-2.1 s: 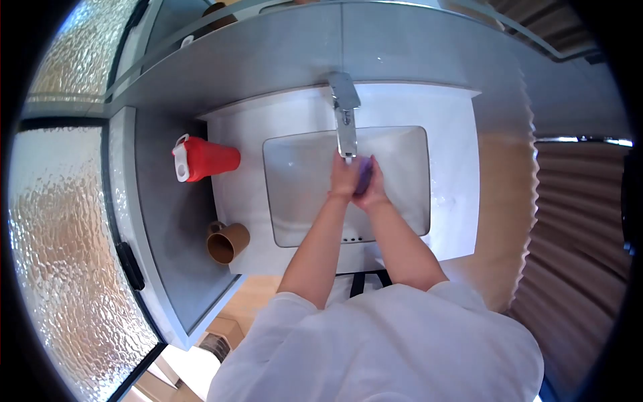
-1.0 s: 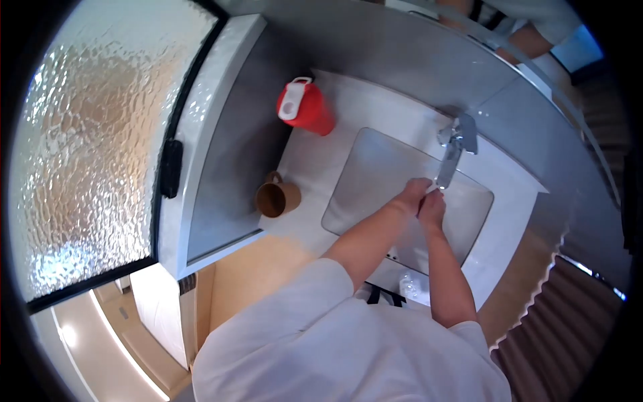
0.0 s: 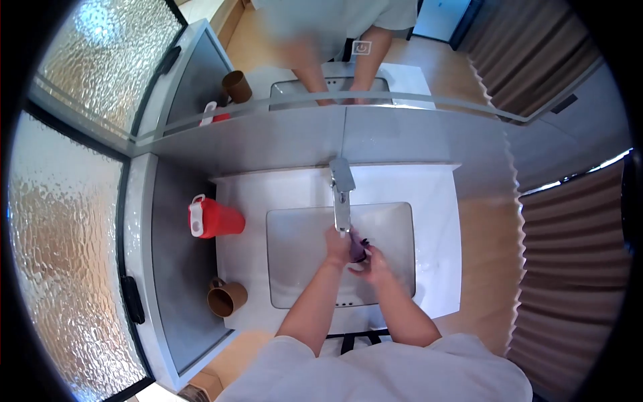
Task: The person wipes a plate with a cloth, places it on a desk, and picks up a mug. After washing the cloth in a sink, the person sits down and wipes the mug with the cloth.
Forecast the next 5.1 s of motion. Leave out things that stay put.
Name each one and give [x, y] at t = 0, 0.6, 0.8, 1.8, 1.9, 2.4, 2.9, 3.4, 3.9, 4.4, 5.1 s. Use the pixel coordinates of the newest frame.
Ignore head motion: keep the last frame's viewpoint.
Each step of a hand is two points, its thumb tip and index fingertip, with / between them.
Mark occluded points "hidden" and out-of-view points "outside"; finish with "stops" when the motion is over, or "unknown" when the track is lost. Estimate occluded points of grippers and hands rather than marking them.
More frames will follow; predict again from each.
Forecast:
purple cloth with black trim: [358, 249] [352, 242] [350, 243] [343, 251] [343, 250] [357, 249] [350, 256] [347, 265] [352, 250] [357, 247] [320, 233]
left hand: [349, 227]/[352, 226] [352, 236]/[349, 234] [353, 243]/[345, 232] [350, 236]/[351, 240] [341, 228]/[348, 234] [350, 228]/[347, 227] [353, 234]/[350, 230] [348, 232]/[353, 236] [325, 230]/[336, 228] [348, 233]/[348, 236] [354, 248]/[356, 234]
right hand: [366, 245]/[360, 246] [360, 229]/[346, 230] [351, 227]/[339, 230] [347, 234]/[344, 237] [348, 235]/[347, 237] [363, 233]/[349, 233] [350, 221]/[336, 229] [349, 236]/[343, 240] [368, 253]/[371, 244] [357, 246]/[343, 251] [353, 218]/[332, 221]

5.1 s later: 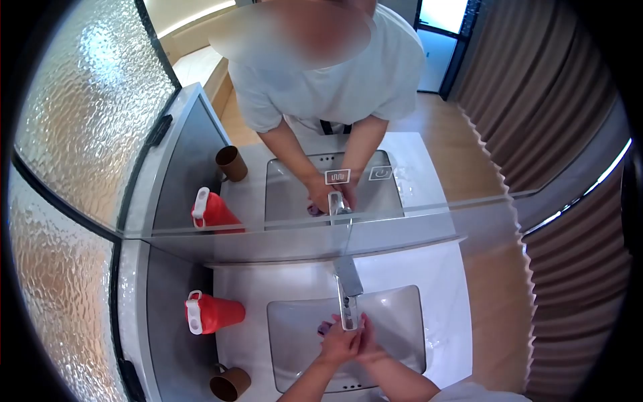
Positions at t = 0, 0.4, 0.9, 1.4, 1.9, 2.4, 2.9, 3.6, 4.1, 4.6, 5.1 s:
purple cloth with black trim: [327, 329] [361, 332] [351, 334] [351, 335] [366, 324] [357, 334] [360, 334] [363, 334] [368, 360] [362, 363] [356, 365]
left hand: [363, 338]/[364, 325] [371, 334]/[364, 317] [351, 324]/[354, 324] [340, 329]/[335, 326] [362, 326]/[359, 313] [366, 333]/[355, 315] [350, 323]/[352, 323] [357, 323]/[357, 305] [371, 361]/[370, 346] [368, 373]/[366, 366] [358, 361]/[356, 360]
right hand: [361, 314]/[339, 319] [364, 310]/[353, 311] [354, 327]/[346, 329] [360, 325]/[359, 323] [369, 315]/[355, 316] [360, 313]/[344, 318] [350, 328]/[345, 330] [373, 317]/[352, 311] [367, 337]/[338, 345] [358, 342]/[351, 352] [352, 335]/[347, 341]

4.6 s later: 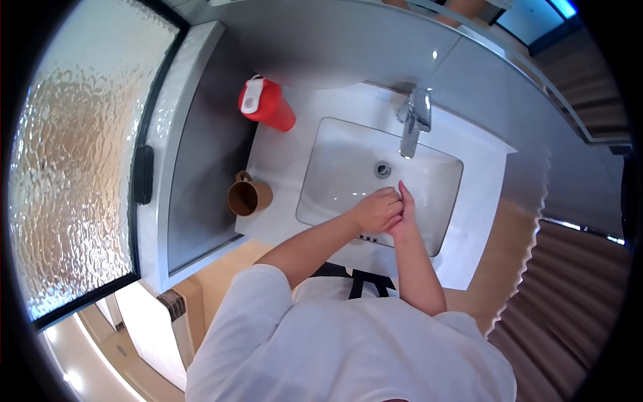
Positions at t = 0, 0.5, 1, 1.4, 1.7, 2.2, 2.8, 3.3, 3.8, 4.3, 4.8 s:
purple cloth with black trim: [399, 204] [394, 202] [388, 200] [376, 207] [378, 211] [381, 208] [391, 198] [398, 202] [402, 204] [410, 216] [405, 222]
left hand: [399, 220]/[399, 211] [399, 197]/[397, 196] [387, 201]/[392, 180] [378, 180]/[376, 194] [369, 176]/[378, 195] [365, 176]/[363, 164] [371, 187]/[372, 163] [376, 182]/[390, 167] [355, 182]/[343, 172] [411, 164]/[421, 130] [327, 227]/[318, 230]
right hand: [400, 183]/[389, 191] [393, 178]/[387, 180] [409, 165]/[392, 154] [388, 177]/[370, 176] [396, 174]/[378, 167] [391, 181]/[367, 178] [375, 189]/[369, 194] [362, 182]/[366, 190] [395, 201]/[399, 205] [409, 206]/[408, 211] [400, 211]/[404, 207]

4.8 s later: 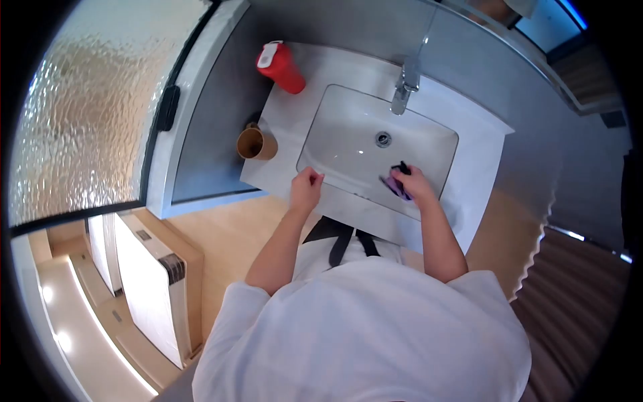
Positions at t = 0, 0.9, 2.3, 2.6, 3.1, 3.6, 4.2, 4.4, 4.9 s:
purple cloth with black trim: [398, 183] [238, 263] [84, 225] [92, 225] [80, 200] [70, 189] [67, 198] [64, 201] [61, 198]
brown mug: [256, 144] [205, 269] [87, 245] [81, 232] [77, 213] [72, 197] [67, 199] [65, 203] [63, 203]
left hand: [322, 176]/[314, 178] [209, 289]/[182, 265] [78, 250]/[82, 239] [72, 236]/[76, 226] [73, 216]/[73, 210] [64, 201]/[69, 196] [63, 205]/[65, 199] [60, 209]/[63, 204] [60, 203]/[61, 206]
right hand: [393, 171]/[398, 170] [256, 255]/[236, 247] [86, 214]/[88, 213] [90, 232]/[92, 228] [82, 205]/[80, 205] [70, 194]/[69, 192] [69, 204]/[67, 202] [66, 207]/[63, 205] [61, 203]/[61, 201]

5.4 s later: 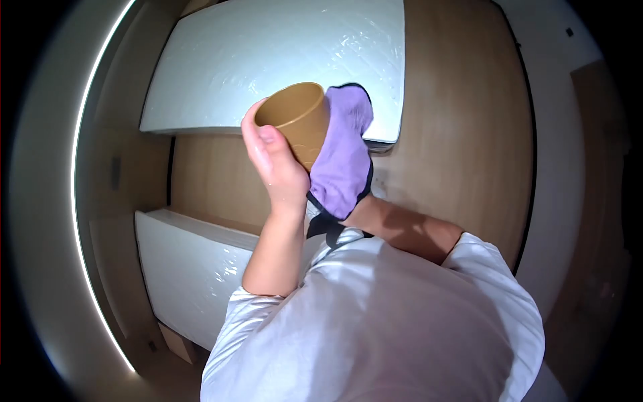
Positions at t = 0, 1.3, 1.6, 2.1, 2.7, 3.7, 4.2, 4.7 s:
purple cloth with black trim: [343, 153] [389, 244] [385, 305] [388, 355] [334, 357] [334, 323] [395, 250] [390, 240]
brown mug: [297, 123] [380, 231] [368, 298] [371, 363] [360, 359] [362, 317] [369, 264] [380, 230]
left hand: [265, 126]/[270, 101] [372, 241]/[370, 218] [352, 309]/[360, 278] [377, 370]/[368, 355] [337, 352]/[365, 360] [323, 323]/[352, 305] [349, 281]/[363, 242] [377, 244]/[371, 216]
right hand: [303, 175]/[307, 135] [376, 240]/[385, 227] [369, 298]/[387, 291] [391, 356]/[385, 343] [381, 361]/[376, 351] [374, 314]/[374, 299] [379, 250]/[382, 237] [371, 234]/[385, 217]

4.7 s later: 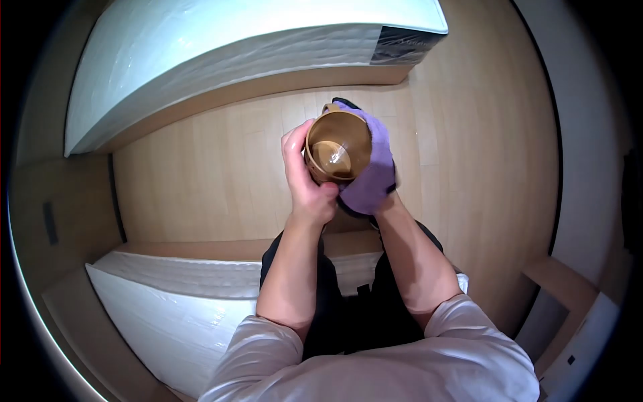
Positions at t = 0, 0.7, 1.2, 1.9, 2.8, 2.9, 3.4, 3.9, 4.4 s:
purple cloth with black trim: [374, 166] [393, 144] [386, 131] [294, 138] [319, 142] [319, 148] [293, 145] [341, 149] [305, 149]
brown mug: [338, 146] [348, 142] [343, 137] [337, 136] [398, 107] [395, 104] [372, 106] [353, 103] [318, 113]
left hand: [341, 181]/[306, 122] [308, 127]/[329, 119] [301, 122]/[300, 138] [274, 130]/[281, 123] [269, 136]/[301, 114] [266, 144]/[293, 121] [312, 128]/[309, 119] [374, 152]/[359, 115] [322, 127]/[304, 108]
right hand: [322, 167]/[341, 111] [392, 120]/[362, 108] [385, 121]/[365, 117] [342, 155]/[362, 103] [435, 113]/[381, 92] [439, 113]/[387, 92] [417, 108]/[370, 103] [389, 109]/[351, 108] [331, 132]/[335, 120]

